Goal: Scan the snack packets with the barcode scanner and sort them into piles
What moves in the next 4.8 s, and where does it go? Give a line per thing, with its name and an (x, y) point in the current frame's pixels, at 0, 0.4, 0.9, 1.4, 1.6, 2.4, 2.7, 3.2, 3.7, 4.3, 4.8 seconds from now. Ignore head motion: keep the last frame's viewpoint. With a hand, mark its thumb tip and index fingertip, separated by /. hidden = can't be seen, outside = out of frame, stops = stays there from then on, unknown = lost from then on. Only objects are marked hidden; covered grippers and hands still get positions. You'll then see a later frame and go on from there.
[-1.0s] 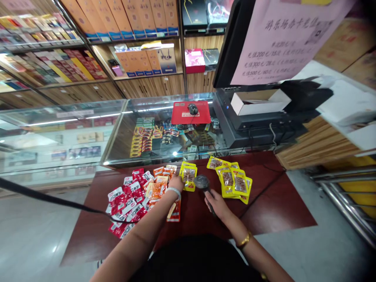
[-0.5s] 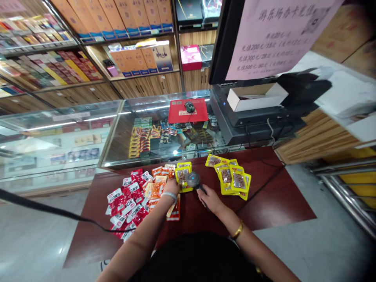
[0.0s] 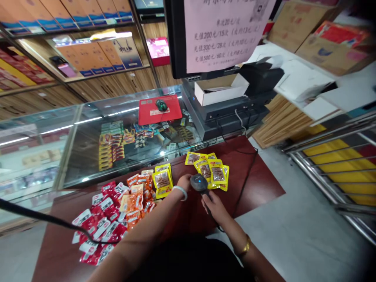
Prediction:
handheld barcode scanner: (199, 184) (212, 187) (175, 192) (175, 199) (182, 198) (222, 190) (213, 194) (175, 211) (185, 207) (209, 197) (209, 195)
yellow snack packet: (204, 170) (202, 171) (166, 192) (161, 192) (165, 199) (178, 223) stops
yellow snack packet: (218, 174) (218, 174) (218, 174) (218, 174) (218, 174) (217, 172) (206, 175) (168, 199) (160, 196) (159, 193) (159, 193)
left hand: (194, 182)/(195, 180) (201, 178)/(201, 176) (168, 196)/(170, 194) (157, 197)/(153, 198) (157, 197)/(151, 192) (214, 175)/(211, 178) (204, 178)/(200, 181) (164, 198)/(160, 202) (154, 204)/(151, 206) (201, 172)/(199, 173) unknown
right hand: (203, 194)/(203, 198) (215, 197)/(212, 198) (180, 199)/(183, 204) (180, 208)/(184, 212) (187, 208)/(190, 213) (226, 201)/(221, 204) (218, 206)/(213, 204) (182, 222)/(182, 223) (190, 219)/(189, 218) (214, 208)/(210, 206) (214, 206)/(211, 207)

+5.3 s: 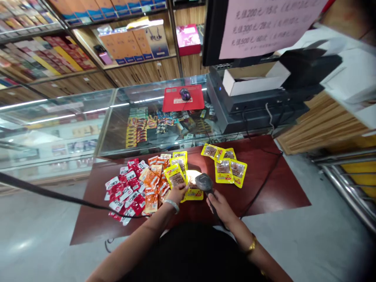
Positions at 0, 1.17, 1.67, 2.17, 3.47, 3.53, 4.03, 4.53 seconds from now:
handheld barcode scanner: (204, 183) (215, 190) (233, 190) (231, 184) (190, 192) (192, 192) (216, 184) (236, 180)
yellow snack packet: (212, 152) (212, 152) (212, 152) (213, 150) (174, 189) (174, 189) (172, 185) (172, 185)
right hand: (208, 193)/(207, 196) (219, 201)/(215, 199) (237, 200)/(231, 200) (235, 194)/(230, 193) (195, 203)/(194, 203) (197, 202)/(197, 204) (220, 194)/(218, 197) (240, 189)/(236, 193)

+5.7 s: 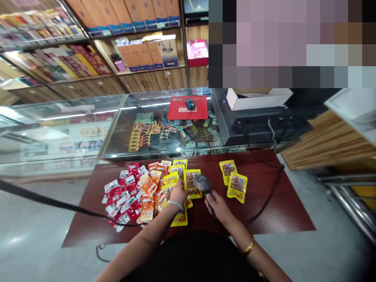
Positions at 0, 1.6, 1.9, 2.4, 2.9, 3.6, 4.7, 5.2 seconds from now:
handheld barcode scanner: (203, 184) (241, 194) (227, 192) (203, 187) (216, 188) (238, 193) (205, 191) (210, 190)
yellow snack packet: (192, 182) (192, 167) stops
yellow snack packet: (237, 186) (239, 183) (212, 184) (192, 180) (195, 180) (199, 176) stops
yellow snack packet: (228, 170) (228, 170) (228, 170) (228, 170) (228, 170) (233, 171) (192, 184) (197, 184)
left hand: (190, 189)/(184, 184) (232, 191)/(229, 190) (209, 190)/(207, 190) (192, 185)/(188, 190) (190, 180)/(187, 182) (229, 173)/(222, 164) (187, 187)/(183, 176) (193, 184)/(190, 184)
right hand: (207, 194)/(207, 199) (244, 205)/(238, 206) (231, 202)/(228, 205) (209, 195)/(208, 200) (221, 198)/(220, 204) (242, 203)/(237, 207) (210, 202)/(211, 208) (217, 201)/(214, 202)

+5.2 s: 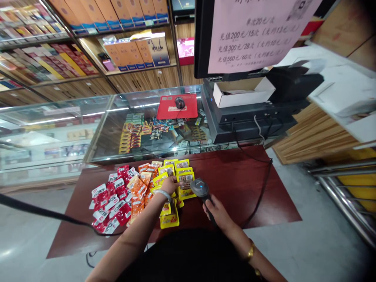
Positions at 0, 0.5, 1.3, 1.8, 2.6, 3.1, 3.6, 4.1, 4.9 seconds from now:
handheld barcode scanner: (200, 189) (220, 181) (223, 183) (212, 187) (227, 186) (215, 185) (224, 191) (231, 193) (204, 196)
yellow snack packet: (182, 165) (182, 165) (182, 165) (182, 165) (182, 165) (185, 171) (210, 185) (225, 188) (222, 202)
yellow snack packet: (186, 172) (186, 172) (186, 172) (195, 183) (231, 172) (236, 181) stops
yellow snack packet: (186, 184) (208, 177) (224, 164) stops
left hand: (184, 183)/(182, 184) (204, 174)/(201, 175) (198, 171)/(195, 162) (189, 178)/(188, 173) (220, 170)/(218, 164) (185, 170)/(179, 162) (204, 176)/(204, 172) (218, 176)/(219, 173) (171, 192)/(162, 183)
right hand: (206, 199)/(204, 201) (225, 191)/(221, 194) (227, 194)/(224, 197) (216, 198)/(214, 203) (231, 197)/(226, 197) (220, 195)/(218, 200) (228, 203)/(223, 202) (236, 205)/(231, 205) (209, 206)/(210, 212)

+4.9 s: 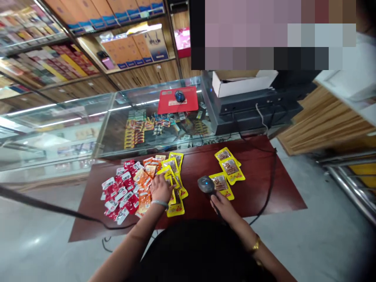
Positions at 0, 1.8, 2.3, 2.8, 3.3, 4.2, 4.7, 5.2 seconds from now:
handheld barcode scanner: (206, 186) (219, 181) (210, 181) (209, 185) (216, 183) (210, 188) (217, 182) (225, 175)
yellow snack packet: (175, 207) (175, 207) (175, 207) (175, 207) (175, 207) (179, 206) (191, 196) (213, 167)
yellow snack packet: hidden hidden (170, 177) (182, 175) (211, 166) stops
yellow snack packet: (169, 190) (228, 166) stops
left hand: (175, 184)/(166, 175) (184, 174)/(176, 169) (176, 184)/(161, 176) (176, 175)/(176, 178) (209, 167)/(208, 170) (176, 206)/(170, 196) (192, 195)/(186, 189) (210, 174)/(204, 169)
right hand: (212, 195)/(213, 201) (221, 190)/(219, 193) (214, 191)/(215, 195) (214, 196)/(215, 200) (221, 195)/(217, 194) (215, 198)/(216, 203) unknown

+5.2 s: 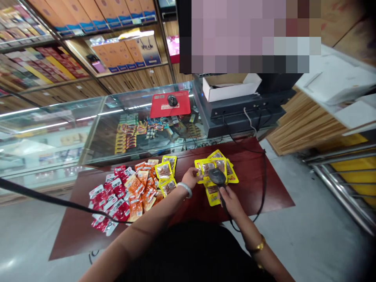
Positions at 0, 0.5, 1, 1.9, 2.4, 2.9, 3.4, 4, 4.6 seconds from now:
handheld barcode scanner: (217, 177) (201, 188) (209, 184) (223, 176) (212, 179) (207, 182) (221, 183) (234, 189) (218, 185)
yellow snack packet: (168, 188) (173, 195) (190, 183) (211, 170) (217, 171) (217, 171) (217, 171) hidden hidden
yellow snack packet: (164, 172) (164, 172) (164, 172) (164, 172) (163, 176) (191, 180) (213, 179) (232, 182) (234, 190)
left hand: (203, 177)/(197, 173) (170, 193)/(163, 188) (186, 184)/(184, 180) (208, 171)/(206, 164) (169, 178)/(151, 172) (189, 177)/(185, 181) (210, 184)/(206, 183) (224, 191)/(224, 184) (170, 170)/(159, 168)
right hand: (220, 188)/(218, 192) (206, 197)/(205, 199) unknown

